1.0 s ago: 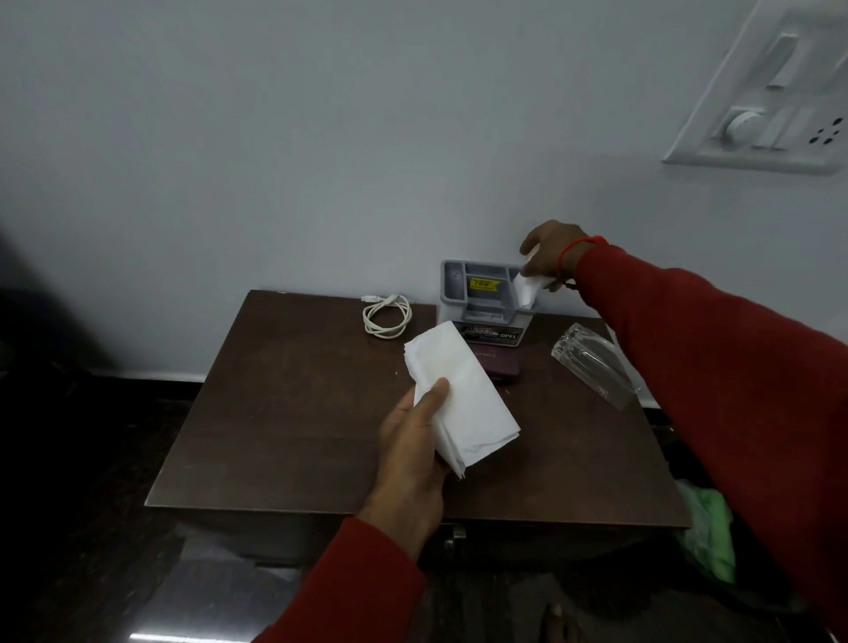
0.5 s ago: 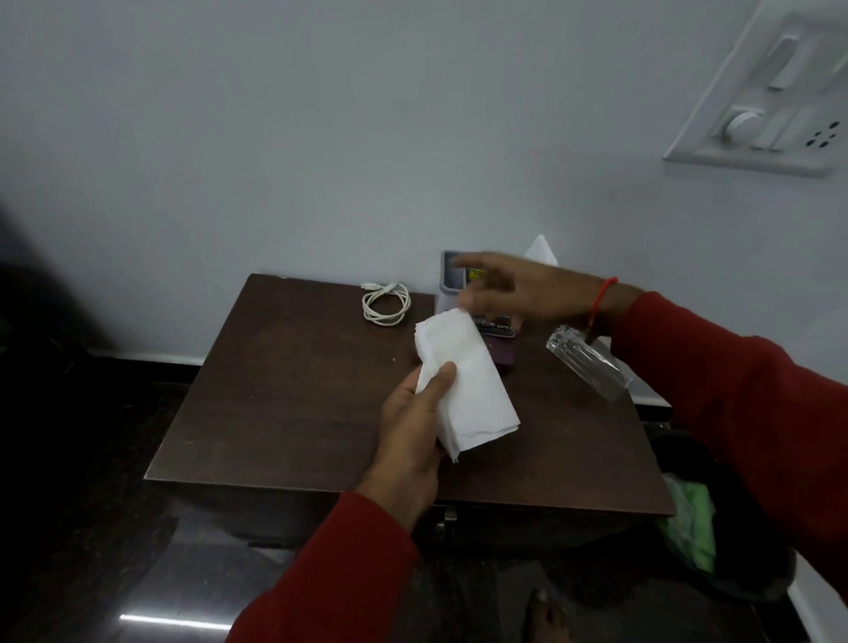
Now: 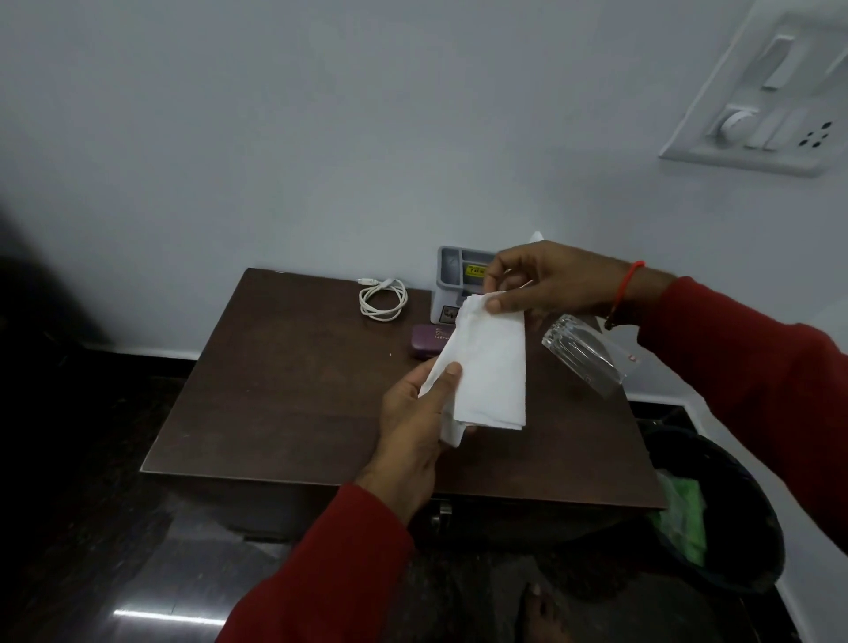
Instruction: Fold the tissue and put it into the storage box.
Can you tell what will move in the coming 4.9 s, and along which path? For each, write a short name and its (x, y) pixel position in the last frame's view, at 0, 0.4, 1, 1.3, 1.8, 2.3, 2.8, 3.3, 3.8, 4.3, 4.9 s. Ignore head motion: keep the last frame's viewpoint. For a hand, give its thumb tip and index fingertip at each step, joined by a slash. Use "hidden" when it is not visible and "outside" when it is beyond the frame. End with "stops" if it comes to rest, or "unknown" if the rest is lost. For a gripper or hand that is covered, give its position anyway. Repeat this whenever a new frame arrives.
white folded tissue: (489, 362) (495, 335) (497, 232) (498, 238) (486, 243) (479, 248) (488, 244) stops
white folded tissue: (448, 404) (445, 387) (452, 375) (455, 374) (456, 375) (457, 375) (449, 367) (472, 361) (455, 241) (464, 260) (453, 267)
left hand: (458, 365)/(458, 354) (451, 364)/(451, 354) (445, 366)/(445, 356) (445, 366)/(448, 357) (446, 367)/(450, 362) (446, 368)/(450, 365) (439, 359)/(440, 351) (462, 373)/(458, 361) (432, 357)/(438, 355) stops
right hand: (490, 302)/(489, 295) (507, 314)/(493, 298) (534, 219)/(510, 217) (519, 224)/(509, 214) (495, 246)/(491, 230) (497, 232)/(486, 229) (440, 300)/(433, 286) (475, 337)/(456, 327) (487, 213)/(473, 221) (508, 224)/(484, 241) (481, 234)/(458, 253)

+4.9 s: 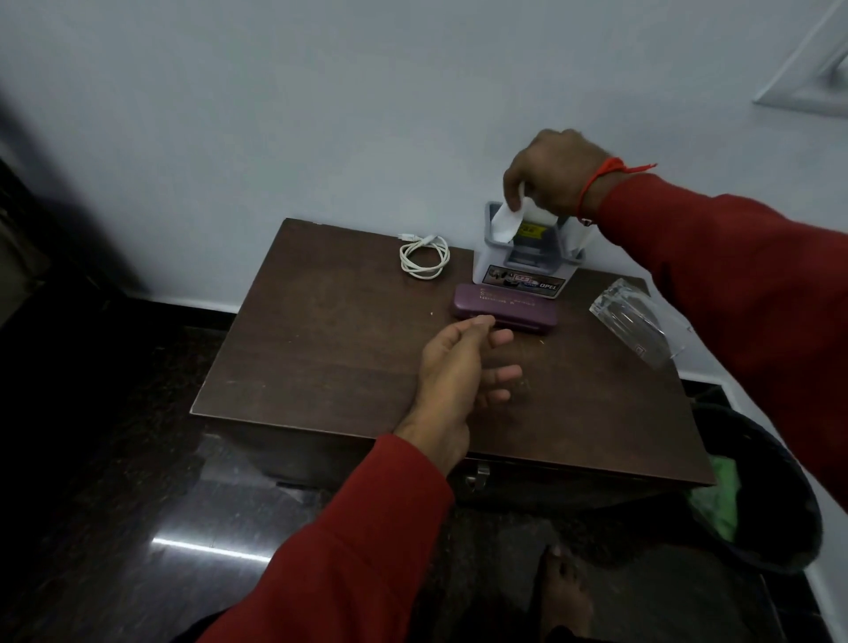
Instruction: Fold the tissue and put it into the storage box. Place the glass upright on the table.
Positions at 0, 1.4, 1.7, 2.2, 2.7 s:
clear drinking glass: (635, 322) (635, 322) (635, 322) (655, 311) (625, 270)
left hand: (488, 318)/(494, 317) (512, 318)/(521, 311) (543, 329)/(544, 323) (534, 330)/(544, 325) (525, 320)/(534, 316)
right hand: (540, 186)/(514, 207) (682, 310)/(694, 285) (638, 356)/(685, 310) (647, 326)/(710, 287) (614, 266)/(664, 232)

